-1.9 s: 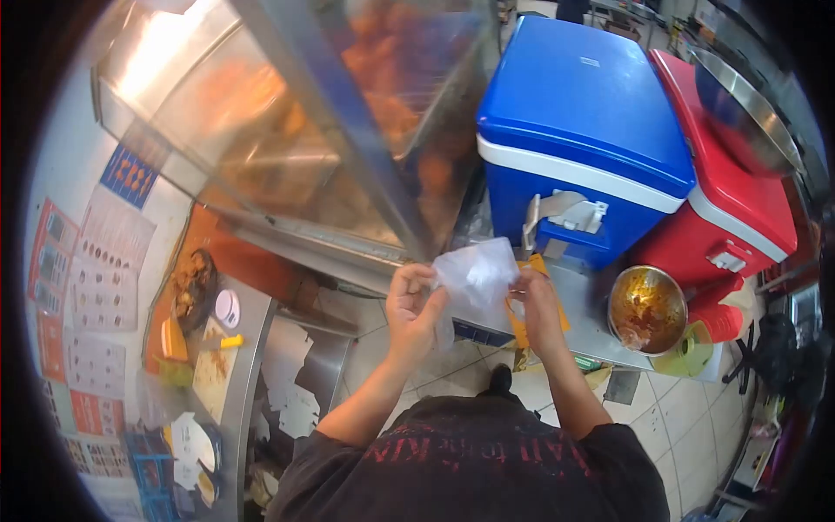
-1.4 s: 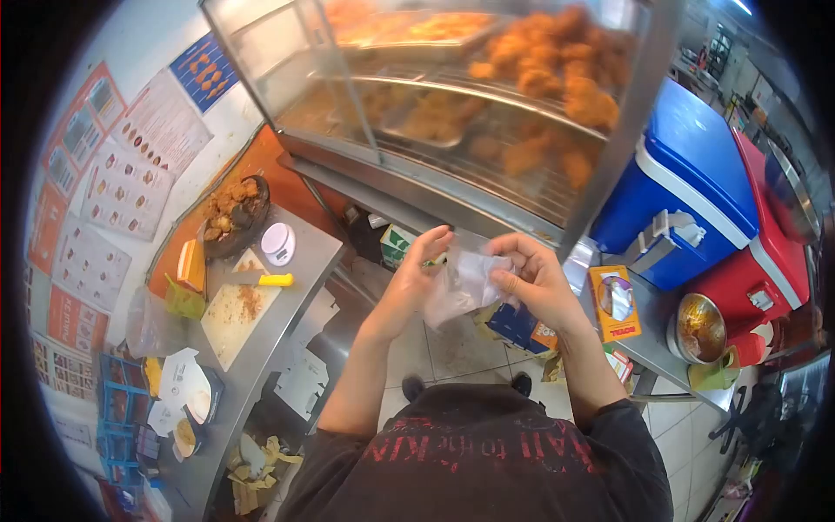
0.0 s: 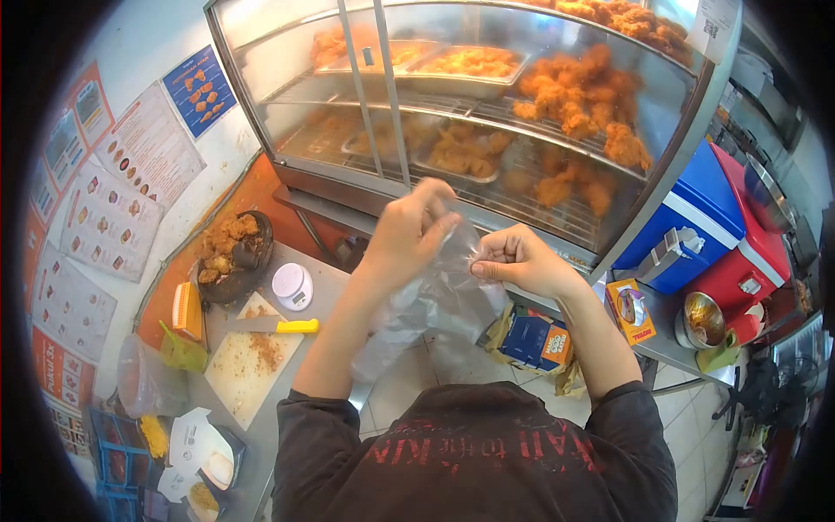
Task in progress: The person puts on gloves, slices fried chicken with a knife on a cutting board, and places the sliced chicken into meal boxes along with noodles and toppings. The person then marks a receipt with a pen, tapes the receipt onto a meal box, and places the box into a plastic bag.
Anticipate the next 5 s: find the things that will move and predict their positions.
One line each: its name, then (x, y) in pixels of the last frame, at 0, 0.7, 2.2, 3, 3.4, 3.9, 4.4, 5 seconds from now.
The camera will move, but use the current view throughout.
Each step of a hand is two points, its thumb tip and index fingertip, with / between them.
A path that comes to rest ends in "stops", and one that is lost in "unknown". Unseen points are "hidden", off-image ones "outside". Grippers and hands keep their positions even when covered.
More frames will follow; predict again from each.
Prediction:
sliding glass cabinet door: (524, 111) (524, 111) (524, 111) (524, 111) (524, 111) (524, 111) (524, 111) (526, 73)
left hand: (455, 218)/(445, 212) (455, 238)/(448, 264) (510, 313)/(503, 293) (523, 312)/(524, 310) (516, 311)/(518, 310) (522, 310)/(524, 302) (511, 315)/(519, 309) (571, 215)/(579, 184)
right hand: (467, 269)/(481, 280) (508, 268)/(505, 238) (535, 310)/(502, 285) (569, 269)/(527, 251) (571, 260)/(513, 236) (496, 271)/(520, 255) (586, 250)/(530, 231) (634, 242)/(622, 241)

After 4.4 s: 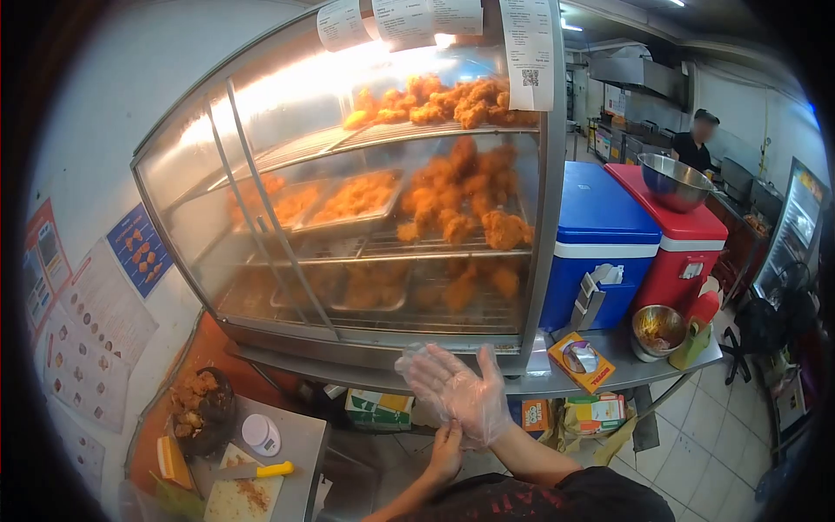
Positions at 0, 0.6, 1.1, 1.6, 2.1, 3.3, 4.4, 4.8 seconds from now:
sliding glass cabinet door: (404, 201) (399, 194) (344, 199) (361, 187) (258, 297) stops
yellow-handled knife: (253, 471) (253, 471) (253, 471) (253, 471) (253, 471) (237, 469) (229, 507) (224, 502)
fried chicken piece: hidden hidden hidden (446, 103) (441, 100) (230, 504) stops
left hand: (448, 420)/(455, 412) (481, 308)/(476, 279) (406, 312)/(390, 284) (399, 315)/(373, 285) (365, 330)/(358, 300) outside (227, 479)/(218, 471) (217, 470)/(210, 462)
right hand: (489, 345)/(431, 348) (534, 317)/(522, 321) (486, 286)/(486, 268) (445, 94)/(466, 96) (476, 113)/(475, 91) (265, 473)/(257, 464) (244, 519)/(251, 520) (234, 510)/(239, 507)

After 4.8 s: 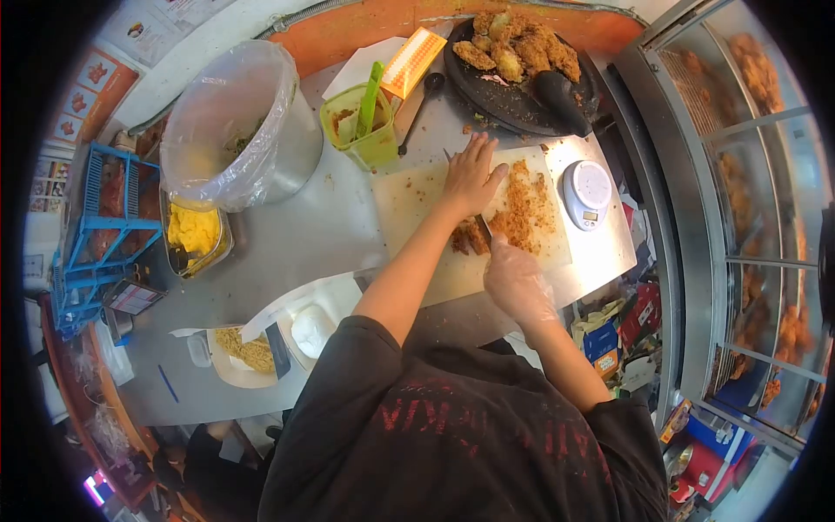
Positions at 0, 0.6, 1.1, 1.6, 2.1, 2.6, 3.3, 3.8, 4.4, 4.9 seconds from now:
yellow-handled knife: (480, 224) (489, 222) (498, 217) (500, 211) (533, 197) (536, 215) stops
fried chicken piece: (475, 236) (475, 236) (475, 236) (475, 236) (475, 236) (463, 242) (231, 385) (242, 354) hidden hidden
left hand: (505, 170)/(491, 141) (506, 168)/(489, 143) (507, 161)/(487, 137) (503, 157)/(480, 134) (450, 170)/(441, 138) (359, 332)/(348, 304) (243, 375)/(227, 363) (253, 380)/(226, 376) (273, 365)/(245, 353) (666, 363)/(666, 363)
right hand: (501, 263)/(501, 258) (510, 258)/(509, 252) (522, 249)/(519, 242) (527, 242)/(528, 237) (550, 226)/(554, 218) (441, 257)/(459, 215) (250, 384)/(229, 382) (243, 359)/(235, 343) (441, 336)/(444, 335) unknown

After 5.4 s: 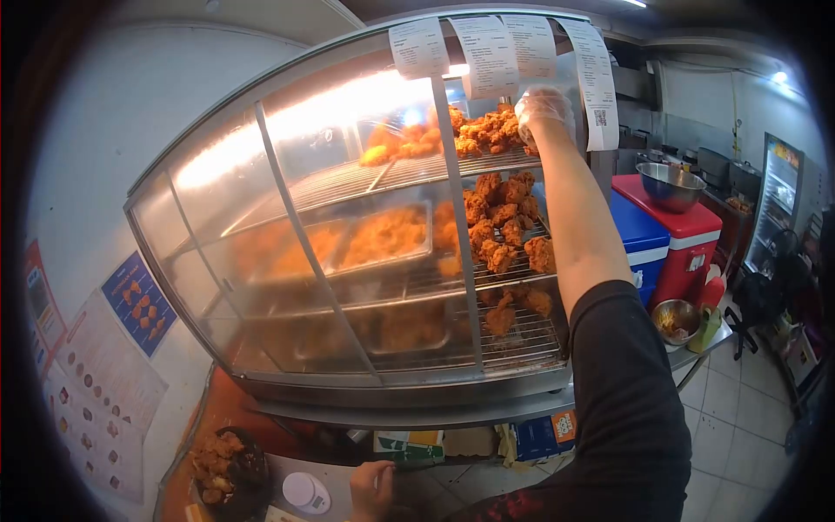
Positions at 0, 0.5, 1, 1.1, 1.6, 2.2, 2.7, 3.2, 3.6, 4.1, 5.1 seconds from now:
fried chicken piece: hidden (431, 281) outside outside stops
left hand: (385, 470)/(388, 467) (331, 505)/(332, 502) outside outside outside outside outside outside outside outside outside
right hand: (535, 123)/(535, 114) (471, 272)/(472, 250) outside outside outside outside outside outside outside outside outside

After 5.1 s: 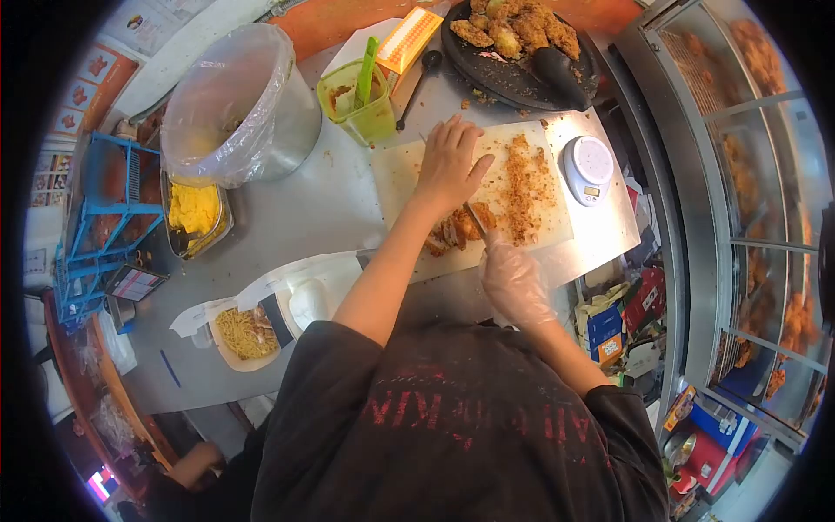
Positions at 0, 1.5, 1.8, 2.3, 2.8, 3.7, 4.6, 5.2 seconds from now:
yellow-handled knife: (472, 215) (482, 198) (486, 182) (521, 183) stops
fried chicken piece: (458, 228) (458, 228) (458, 228) (464, 231) (449, 239) hidden (350, 287) (350, 287)
left hand: (484, 156)/(476, 135) (490, 138)/(471, 116) (478, 122)/(461, 106) (340, 254)/(339, 219) (316, 326)/(300, 307) (438, 332)/(422, 317) (606, 386)/(628, 359) (403, 455)/(382, 448)
right hand: (494, 251)/(497, 250) (507, 229)/(506, 221) (518, 214)/(519, 210) (440, 235)/(459, 192) (425, 247)/(429, 235) (750, 389)/(747, 388) unknown

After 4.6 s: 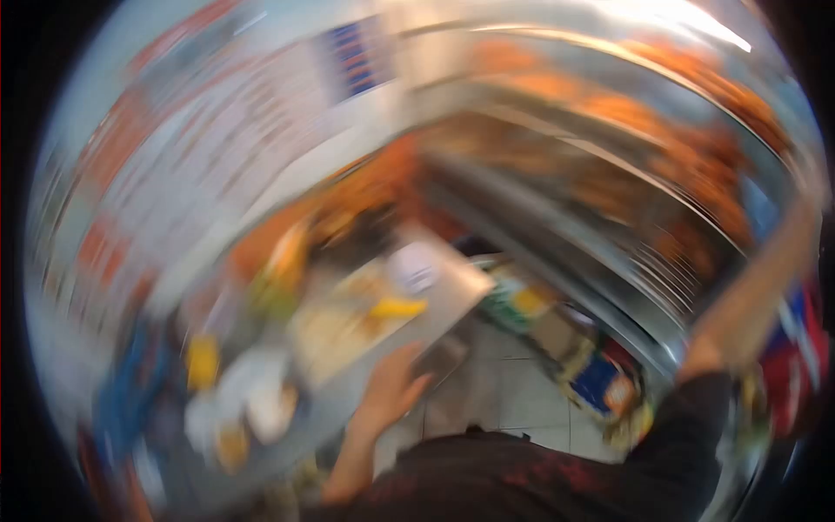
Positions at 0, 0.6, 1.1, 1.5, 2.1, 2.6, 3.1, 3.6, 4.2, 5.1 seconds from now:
meal box with noodles: (228, 444) (228, 444) (228, 444) (237, 440) (229, 448) (209, 449) (210, 457) (210, 457) hidden hidden
long paper receipt: (435, 503) (232, 488) (133, 508) (115, 480) (110, 464) (113, 455) (111, 443) (106, 468) (154, 506) (160, 502)
left hand: (426, 380)/(416, 347) (289, 465)/(275, 457) (196, 499)/(175, 488) (173, 476)/(154, 468) (163, 463)/(142, 448) (161, 456)/(144, 441) (156, 447)/(142, 433) (153, 469)/(138, 460) (191, 510)/(178, 505) (191, 509)/(182, 505)
right hand: (767, 171)/(773, 160) (285, 441)/(287, 438) (247, 486)/(245, 480) (216, 469)/(222, 469) (219, 461)/(225, 458) (199, 468)/(200, 464) (168, 396)/(172, 392) (157, 432)/(162, 429) (134, 462)/(133, 458) (123, 452)/(119, 451)

